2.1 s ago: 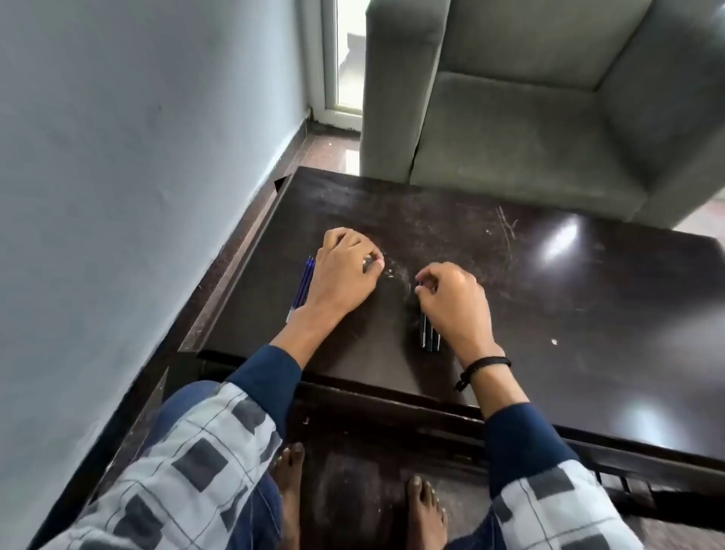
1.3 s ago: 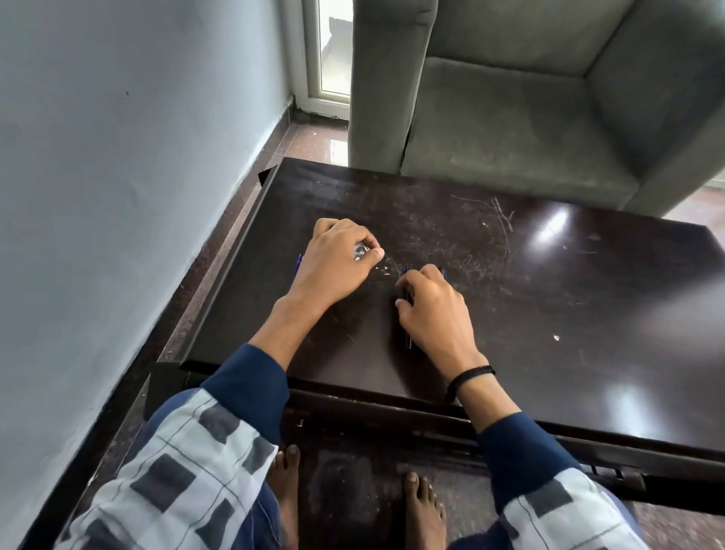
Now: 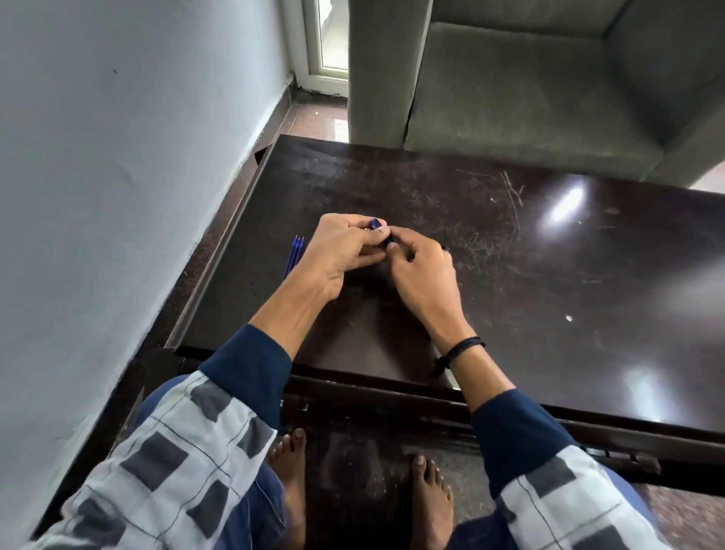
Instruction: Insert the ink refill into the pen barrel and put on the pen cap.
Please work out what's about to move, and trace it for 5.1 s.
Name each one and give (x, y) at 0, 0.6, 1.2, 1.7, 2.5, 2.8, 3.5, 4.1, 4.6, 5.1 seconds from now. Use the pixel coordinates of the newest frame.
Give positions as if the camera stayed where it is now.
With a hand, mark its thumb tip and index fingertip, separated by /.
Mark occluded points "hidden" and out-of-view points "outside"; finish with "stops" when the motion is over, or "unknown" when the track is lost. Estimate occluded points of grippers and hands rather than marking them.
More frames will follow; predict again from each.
black pen barrel: hidden hidden (417, 271) (392, 266) (380, 282) (382, 278) (381, 280) (373, 257) stops
black pen cap: (378, 229) (375, 223) (371, 255) (365, 274) stops
blue and black pen tip section: hidden hidden (434, 218) (428, 232) (415, 241) (415, 234) stops
left hand: (386, 233)/(387, 229) (379, 227)/(383, 219) (380, 265)/(368, 249) (402, 230)/(392, 249) (397, 267)/(399, 257) (398, 262)/(404, 255) (396, 262)/(404, 260) (396, 239)/(400, 244) stops
right hand: (395, 245)/(377, 227) (383, 240)/(377, 222) (420, 227)/(408, 234) (414, 235)/(413, 233) (413, 231)/(399, 242) (415, 226)/(400, 231) (406, 231)/(413, 230) (409, 225)/(410, 228) stops

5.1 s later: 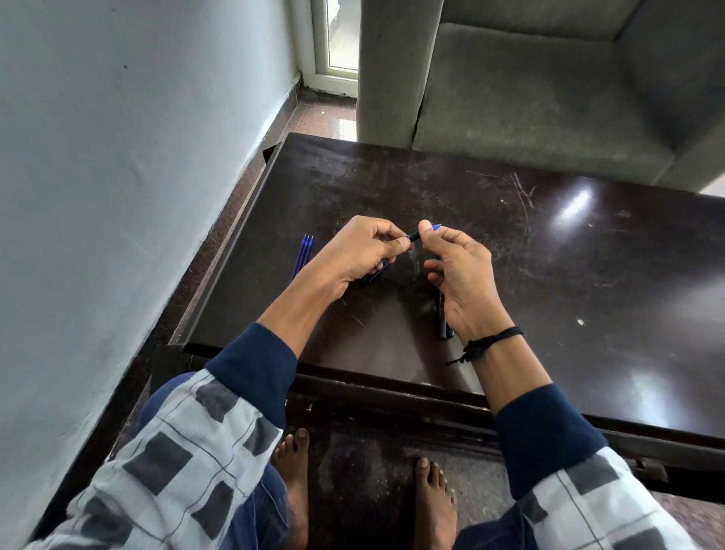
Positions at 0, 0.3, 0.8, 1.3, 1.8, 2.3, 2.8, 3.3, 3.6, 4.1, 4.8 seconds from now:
black pen barrel: (384, 257) (383, 258) (386, 258) (386, 260) (386, 260) (384, 261) (387, 261) (384, 260) (385, 261) (383, 259) (358, 239)
blue and black pen tip section: (426, 232) (425, 232) (426, 233) (427, 234) (428, 238) (426, 236) (429, 237) (427, 234) (431, 236) (434, 229) (443, 235)
left hand: (406, 242)/(411, 243) (405, 242)/(410, 245) (407, 243)/(410, 246) (406, 245)/(411, 248) (409, 249)/(411, 251) (407, 247)/(410, 249) (409, 247)/(413, 250) (408, 245)/(413, 249) (410, 247)/(415, 250) (406, 245)/(418, 241) (374, 223)/(388, 225)
right hand: (420, 223)/(424, 233) (419, 231)/(418, 229) (417, 226)/(420, 234) (418, 229)/(419, 237) (425, 233)/(423, 232) (420, 230)/(419, 233) (417, 235)/(417, 237) (418, 242)/(431, 218) (414, 238)/(427, 221) (427, 239)/(443, 211) (434, 238)/(460, 219)

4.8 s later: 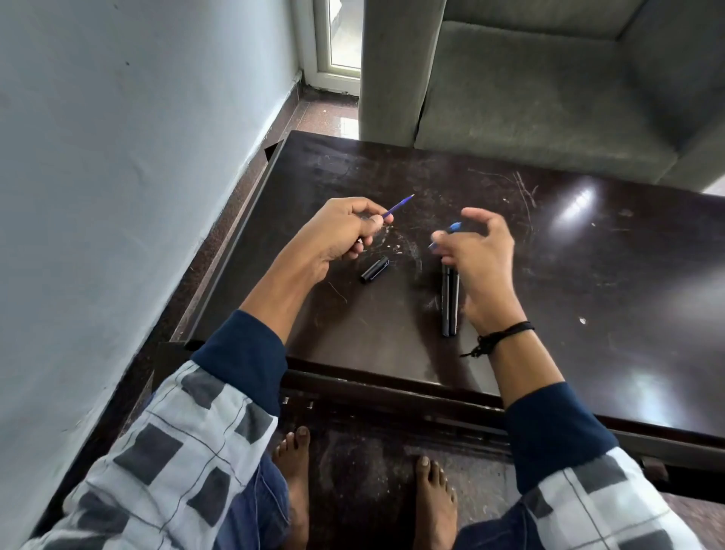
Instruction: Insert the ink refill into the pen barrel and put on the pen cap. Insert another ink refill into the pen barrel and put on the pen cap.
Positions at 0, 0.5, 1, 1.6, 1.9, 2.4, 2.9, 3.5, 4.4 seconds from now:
black pen barrel: (360, 237) (364, 245) (372, 260) (379, 265) (377, 269) (370, 249) (358, 240) (286, 229) (288, 223)
blue and black pen tip section: (446, 234) (406, 268) (394, 279) stops
blue ink refill: (393, 209) (391, 214) (409, 229) (434, 225) (474, 223) (476, 273) (451, 265) stops
blue ink refill: (310, 252) (310, 252) (310, 252) (310, 252) (310, 252) (310, 252) (310, 252) (310, 252) (275, 268)
left hand: (377, 221)/(391, 223) (380, 224)/(395, 227) (397, 237)/(411, 239) (403, 243)/(416, 248) (401, 248)/(415, 257) (387, 233)/(401, 236) (373, 222)/(388, 225) (310, 203)/(321, 205) (301, 202)/(313, 205)
right hand: (436, 236)/(462, 217) (397, 266)/(418, 250) (414, 231)/(412, 234) (430, 226)/(430, 228) (476, 218)/(476, 218) (480, 268)/(483, 266) (491, 263)/(488, 265) (404, 264)/(396, 267) (320, 282)/(302, 267)

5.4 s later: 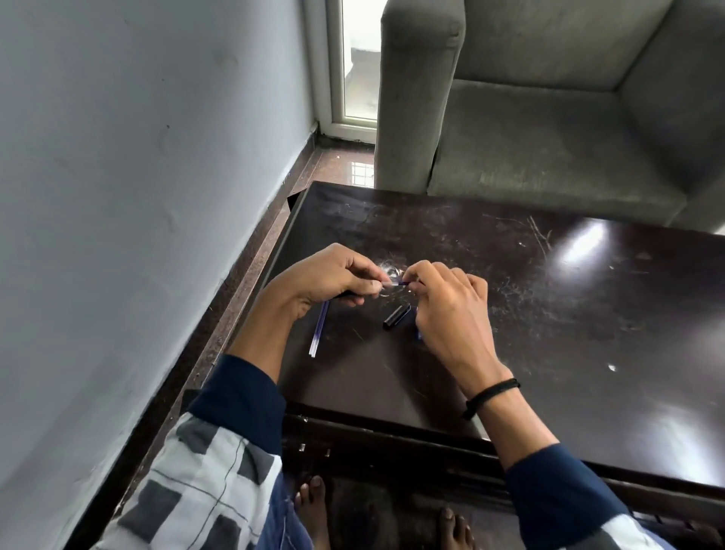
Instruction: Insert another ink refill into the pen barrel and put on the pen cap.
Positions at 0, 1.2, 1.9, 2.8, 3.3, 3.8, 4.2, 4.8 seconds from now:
black pen barrel: (348, 294) (354, 299) (361, 302) (356, 292) (363, 298) stops
blue and black pen tip section: (418, 326) (418, 326) (418, 326) (416, 316) (439, 293) (431, 287) (435, 284) (441, 284)
left hand: (377, 289)/(391, 285) (380, 295)/(384, 295) (385, 302)/(390, 299) (376, 288)/(384, 283) (383, 297)/(391, 292) (386, 300)/(394, 296) stops
right hand: (425, 292)/(411, 283) (420, 290)/(417, 282) (418, 297)/(419, 284) (416, 321)/(416, 309) (447, 283)/(446, 277) (436, 280)/(441, 275) (441, 277)/(447, 273) (450, 277)/(456, 271)

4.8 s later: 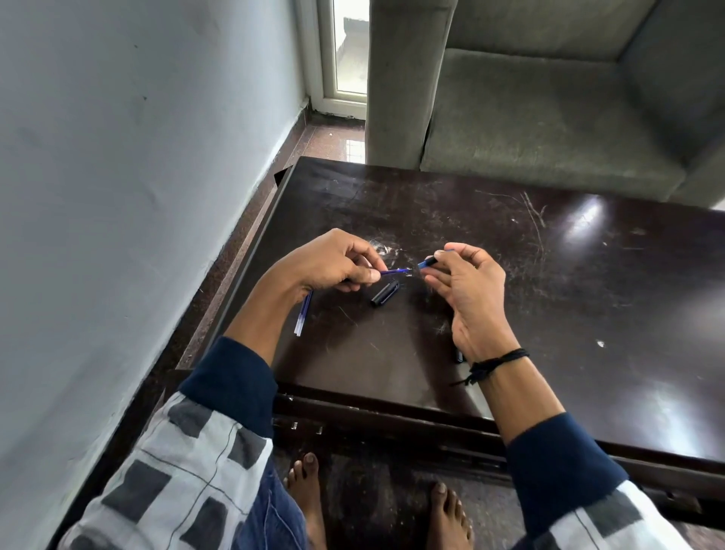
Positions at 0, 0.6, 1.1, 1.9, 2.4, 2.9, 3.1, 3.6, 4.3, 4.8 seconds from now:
black pen barrel: (350, 280) (354, 281) (354, 281) (354, 282) (360, 278) (361, 278) (360, 279) (364, 274) (366, 266) (364, 266)
blue and black pen tip section: (429, 261) (417, 265) (411, 266) (414, 264) (406, 266) stops
left hand: (372, 279)/(380, 274) (377, 280)/(385, 275) (376, 277)/(388, 272) (376, 276)/(390, 270) (381, 275)/(389, 270) (383, 275)/(389, 269) stops
right hand: (439, 253)/(445, 247) (421, 259)/(428, 253) (416, 261)/(422, 255) (420, 260)/(430, 252) (403, 265)/(415, 259) (404, 264)/(416, 262) (404, 264)/(417, 262) (403, 266)/(417, 262) (405, 258)/(407, 269) (401, 261)/(403, 267)

